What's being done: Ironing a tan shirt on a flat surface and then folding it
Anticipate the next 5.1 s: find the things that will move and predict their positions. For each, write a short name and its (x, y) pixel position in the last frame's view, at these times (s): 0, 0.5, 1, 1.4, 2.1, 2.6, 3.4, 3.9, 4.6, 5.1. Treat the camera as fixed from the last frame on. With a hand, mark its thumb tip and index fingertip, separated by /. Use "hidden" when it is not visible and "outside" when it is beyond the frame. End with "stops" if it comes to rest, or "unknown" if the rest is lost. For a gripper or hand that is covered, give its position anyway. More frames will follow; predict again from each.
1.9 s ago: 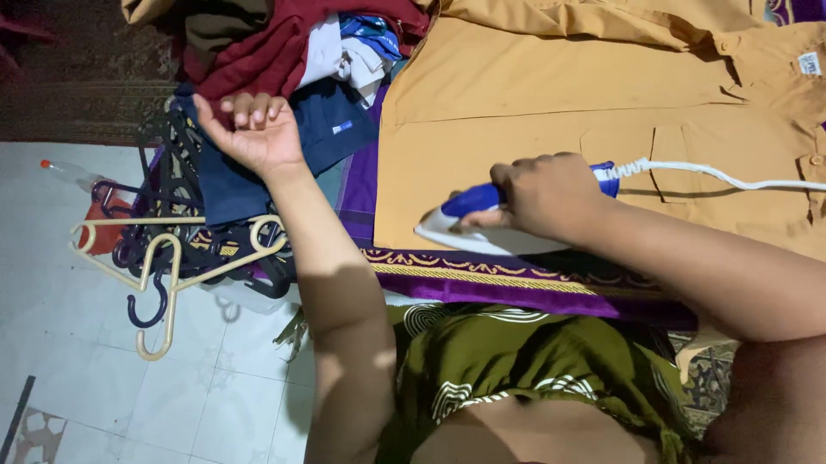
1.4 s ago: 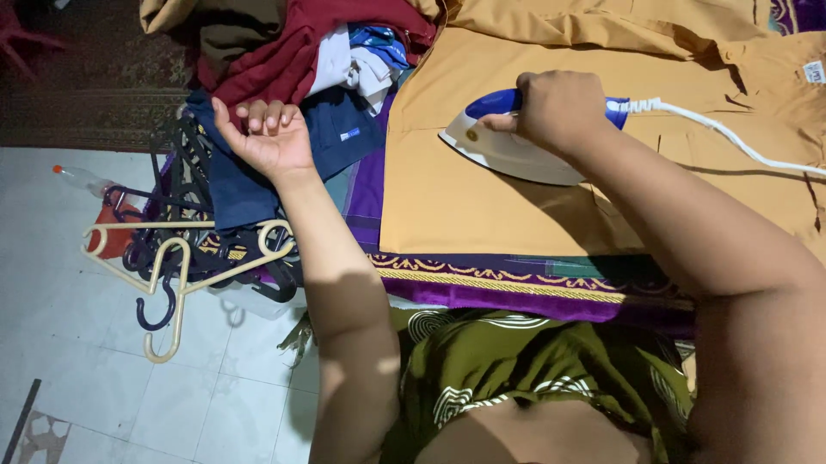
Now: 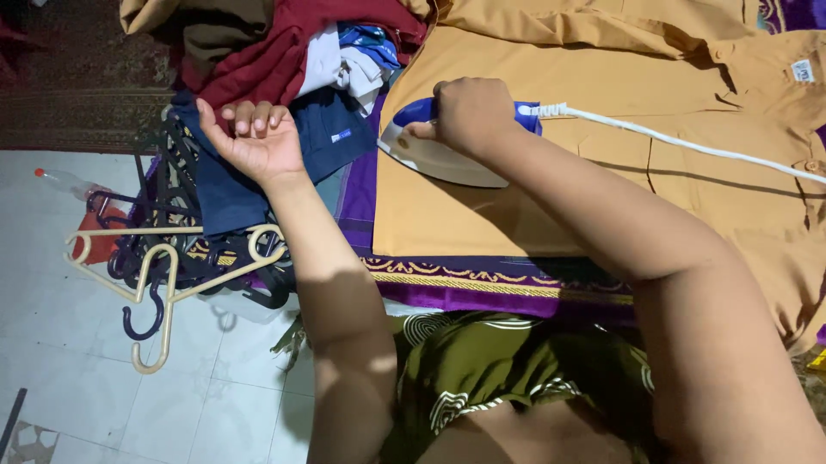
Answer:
blue and white iron: (458, 144) (486, 217) (524, 218) (486, 164) (505, 176) (483, 162) (462, 191) (532, 211) (484, 229) (459, 208)
left hand: (194, 108)/(227, 120) (200, 106)/(230, 119) (207, 104)/(236, 119) (208, 101)/(236, 118) (213, 100)/(239, 117) (217, 102)/(242, 120) (220, 101)/(238, 119) (225, 102)/(241, 121) (222, 107)/(239, 122) (217, 105)/(234, 122)
right hand: (408, 139)/(449, 112) (451, 244)/(473, 197) (487, 243)/(520, 199) (444, 166)/(482, 132) (473, 190)/(507, 150) (439, 165)/(479, 134) (426, 209)/(457, 168) (499, 239)/(537, 194) (443, 253)/(478, 208) (414, 225)/(446, 183)

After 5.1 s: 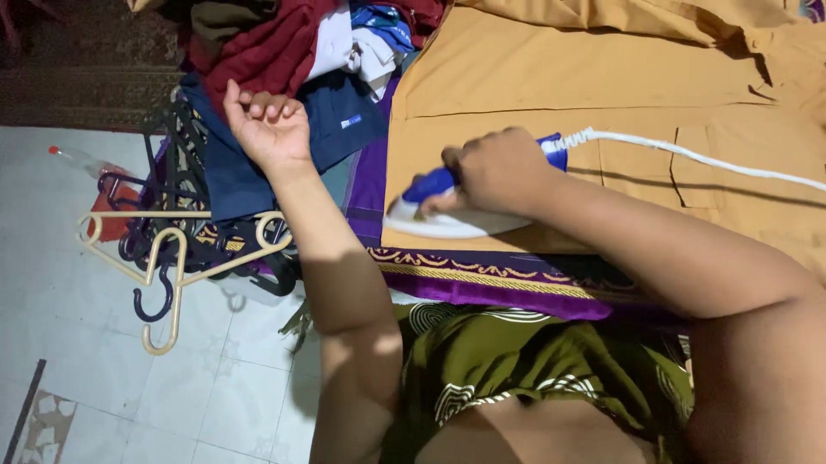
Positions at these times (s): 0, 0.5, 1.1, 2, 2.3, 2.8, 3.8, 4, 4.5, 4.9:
blue and white iron: (475, 193) (481, 141) (498, 179) (671, 92) (739, 131) (756, 132) (623, 113) (585, 107) (514, 107) (471, 105)
left hand: (225, 84)/(243, 101) (238, 79)/(255, 98) (239, 75)/(256, 95) (253, 71)/(267, 91) (260, 70)/(273, 89) (267, 71)/(278, 91) (275, 65)/(289, 85) (277, 65)/(290, 85) stops
right hand: (428, 210)/(462, 168) (432, 130)/(475, 101) (449, 195)/(492, 155) (630, 68)/(701, 57) (711, 97)/(781, 106) (728, 89)/(797, 108) (573, 101)/(637, 78) (543, 103)/(600, 72) (473, 108)/(519, 77) (426, 104)/(473, 75)

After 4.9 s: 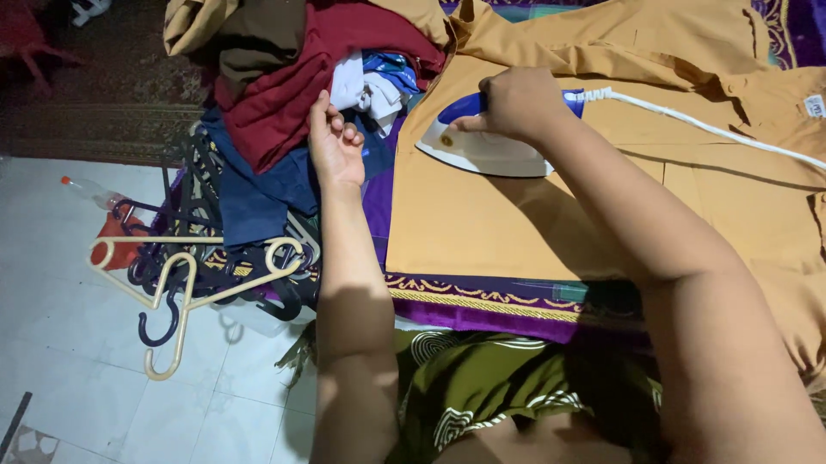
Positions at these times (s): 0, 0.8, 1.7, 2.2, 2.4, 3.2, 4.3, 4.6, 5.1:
blue and white iron: (497, 135) (535, 120) (707, 122) (776, 162) (769, 169) (818, 199) (708, 175) (693, 200) (702, 149)
left hand: (320, 96)/(328, 113) (323, 95)/(332, 112) (324, 98)/(333, 115) (325, 99)/(334, 117) (329, 99)/(336, 117) (329, 100)/(338, 117) (337, 99)/(344, 117) (352, 103)/(354, 117) (419, 157)/(411, 147)
right hand: (454, 133)/(499, 107) (496, 119)/(538, 91) (665, 97)/(728, 91) (745, 130)/(816, 121) (745, 146)/(815, 156) (811, 187)/outside (662, 159)/(730, 145) (649, 191)/(705, 166) (658, 138)/(713, 117)

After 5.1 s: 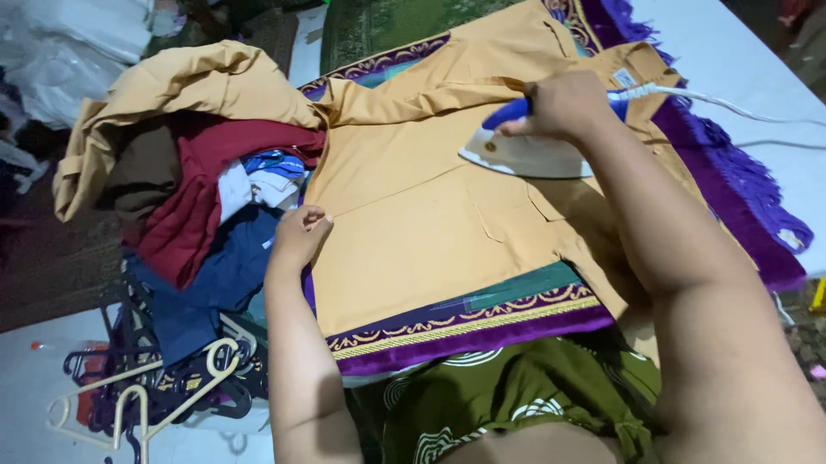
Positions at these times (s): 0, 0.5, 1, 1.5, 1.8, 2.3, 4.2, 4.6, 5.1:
blue and white iron: (539, 139) (537, 134) (550, 150) (541, 126) (519, 126) (524, 131) hidden (760, 74) (759, 99)
tan shirt: (506, 168) (506, 168) (506, 168) (506, 168) (506, 168) (506, 168) (506, 168) (502, 170) (483, 174)
left hand: (329, 219)/(321, 212) (336, 228)/(320, 212) (340, 232)/(324, 214) (341, 233)/(327, 214) (341, 234)/(326, 214) (326, 216)/(320, 217) (432, 194)/(427, 191) (597, 309)/(618, 298) (449, 160)/(443, 157)
right hand: (501, 143)/(539, 111) (497, 132)/(545, 111) (522, 160)/(547, 112) (512, 131)/(540, 96) (493, 134)/(522, 97) (495, 134)/(531, 104) unknown

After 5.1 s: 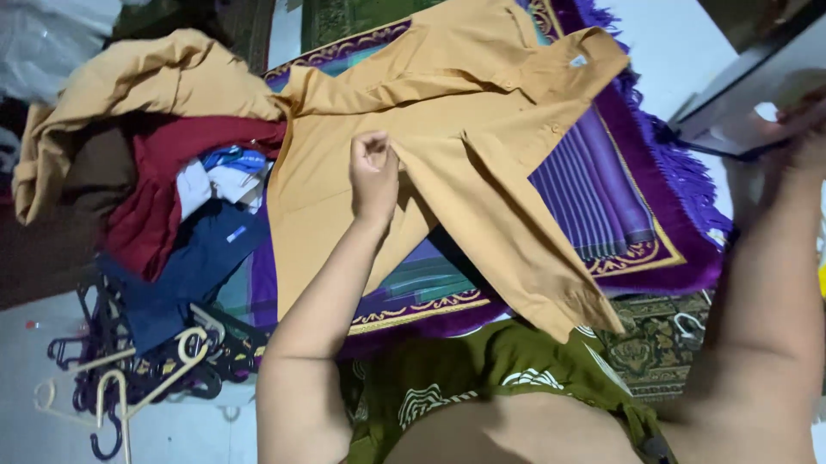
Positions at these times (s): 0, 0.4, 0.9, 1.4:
blue and white iron: (726, 74) (728, 91) (731, 109) (723, 105)
tan shirt: (445, 161) (440, 165) (436, 166) (421, 165)
left hand: (401, 152)/(396, 149) (435, 198)/(436, 184) (416, 185)/(441, 186) (348, 177)/(372, 175)

